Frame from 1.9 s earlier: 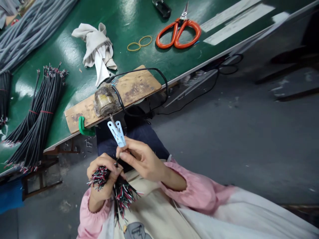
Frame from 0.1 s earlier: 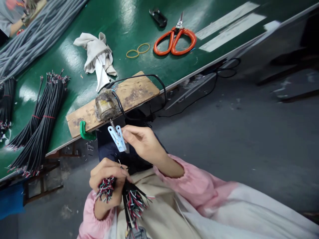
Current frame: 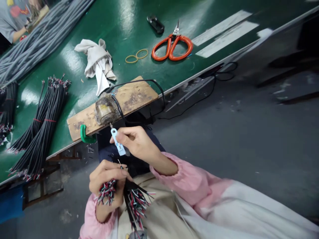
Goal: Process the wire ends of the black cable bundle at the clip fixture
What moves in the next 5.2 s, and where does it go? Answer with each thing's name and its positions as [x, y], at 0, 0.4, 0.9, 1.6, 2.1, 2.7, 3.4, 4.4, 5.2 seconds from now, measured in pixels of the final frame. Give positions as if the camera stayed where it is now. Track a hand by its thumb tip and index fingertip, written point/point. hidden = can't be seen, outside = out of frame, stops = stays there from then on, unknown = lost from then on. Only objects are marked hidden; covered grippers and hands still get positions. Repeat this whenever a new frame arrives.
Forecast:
black cable bundle with red and white wire ends: [122, 197] [125, 185] [129, 194] [120, 195] [117, 193] [117, 194] [115, 191] [120, 198] [122, 191]
right hand: [112, 134]/[116, 146] [118, 126]/[111, 147] [127, 163]/[127, 168] [120, 173]/[117, 169] [124, 158]/[125, 163] [127, 164]/[120, 169] [128, 166]/[124, 171] [127, 137]/[114, 149] [131, 145]/[122, 154]

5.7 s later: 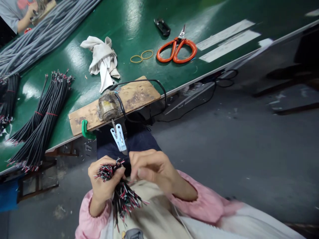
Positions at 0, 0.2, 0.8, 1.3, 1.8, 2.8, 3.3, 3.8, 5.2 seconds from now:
black cable bundle with red and white wire ends: [117, 186] [116, 189] [115, 190] [116, 189] [116, 190] [116, 184] [115, 183] [112, 176] [114, 190]
left hand: [123, 163]/[118, 170] [124, 167]/[120, 172] [125, 163]/[124, 177] [125, 165]/[124, 172] [127, 166]/[124, 175] [124, 161]/[127, 168] [126, 164]/[126, 165] [121, 154]/[122, 160] [125, 166]/[122, 174]
right hand: [134, 169]/[130, 180] [128, 160]/[124, 162] [126, 159]/[124, 164] [129, 160]/[124, 161] [126, 162]/[122, 163] [125, 158]/[123, 161] [125, 141]/[122, 148] [117, 126]/[112, 142] [121, 159]/[118, 164]

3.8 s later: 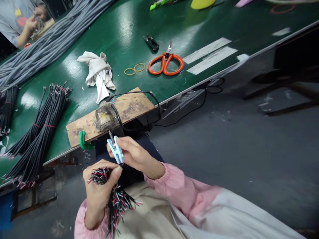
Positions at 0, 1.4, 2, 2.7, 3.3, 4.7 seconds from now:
black cable bundle with red and white wire ends: [112, 190] [114, 206] [115, 199] [114, 199] [112, 192] [119, 201]
left hand: [120, 166]/[122, 172] [125, 179]/[122, 187] [127, 180]/[125, 182] [125, 175]/[127, 180] [122, 170]/[120, 172] [124, 172]/[127, 181]
right hand: [115, 139]/[111, 154] [121, 172]/[118, 177] [125, 175]/[126, 180] [124, 174]/[124, 178] [114, 138]/[110, 154] [130, 164]/[124, 171]

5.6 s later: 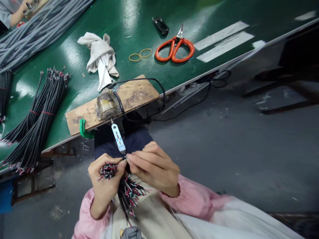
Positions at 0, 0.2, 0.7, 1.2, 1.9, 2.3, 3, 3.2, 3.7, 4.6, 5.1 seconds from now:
black cable bundle with red and white wire ends: [121, 183] [118, 181] [117, 181] [116, 180] [116, 181] [117, 180] [115, 181] [114, 181] [108, 178] [110, 178] [113, 178]
left hand: [123, 158]/[124, 163] [123, 157]/[122, 161] [124, 159]/[121, 162] [121, 157]/[120, 162] [122, 158]/[118, 163] [122, 157]/[118, 163] [122, 158]/[123, 160] [125, 159]/[123, 161] [118, 158]/[119, 161] [119, 158]/[118, 159] [120, 156]/[122, 159]
right hand: [128, 158]/[125, 160] [132, 162]/[127, 164] [124, 155]/[122, 160] [130, 164]/[124, 163] [125, 149]/[119, 152] [120, 153]/[120, 154] [120, 158]/[117, 154] [120, 161]/[117, 155] [122, 152]/[119, 154] [117, 156]/[117, 151] [118, 150]/[122, 157]

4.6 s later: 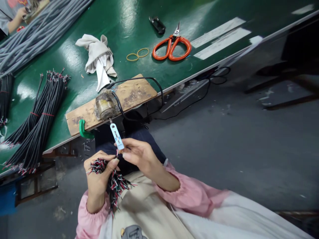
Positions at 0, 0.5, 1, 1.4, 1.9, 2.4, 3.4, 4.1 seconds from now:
black cable bundle with red and white wire ends: [110, 177] [113, 177] [111, 176] [116, 186] [114, 184] [115, 176] [113, 184] [118, 180]
left hand: [119, 157]/[118, 158] [120, 155]/[122, 158] [116, 155]/[119, 154] [123, 165]/[126, 164] [122, 160]/[121, 163] [121, 154]/[122, 159] [118, 158]/[119, 162] [121, 157]/[123, 160]
right hand: [117, 155]/[116, 150] [118, 150]/[121, 156] [117, 156]/[119, 159] [121, 161]/[124, 163] [115, 126]/[119, 138] [114, 121]/[108, 142] [119, 123]/[113, 142] [127, 142]/[123, 152]

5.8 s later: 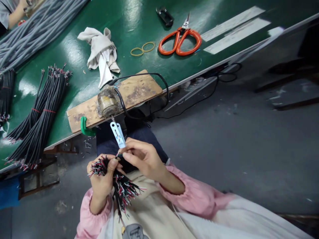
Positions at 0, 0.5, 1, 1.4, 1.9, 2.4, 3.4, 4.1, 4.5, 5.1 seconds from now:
black cable bundle with red and white wire ends: [114, 181] [115, 179] [116, 180] [117, 181] [114, 178] [113, 185] [124, 190] [130, 186] [119, 183] [112, 186]
left hand: [117, 156]/[117, 162] [120, 156]/[119, 161] [119, 156]/[122, 164] [122, 155]/[122, 161] [118, 155]/[120, 159] [122, 160]/[122, 155] [120, 162]/[126, 164] [126, 162]/[131, 160] [124, 163]/[118, 165] [122, 162]/[114, 173]
right hand: [119, 154]/[118, 157] [119, 152]/[118, 158] [119, 150]/[117, 154] [122, 152]/[118, 155] [120, 155]/[117, 153] [122, 156]/[122, 162] [115, 122]/[111, 139] [127, 140]/[121, 150] [128, 155]/[129, 160] [116, 158]/[116, 161]

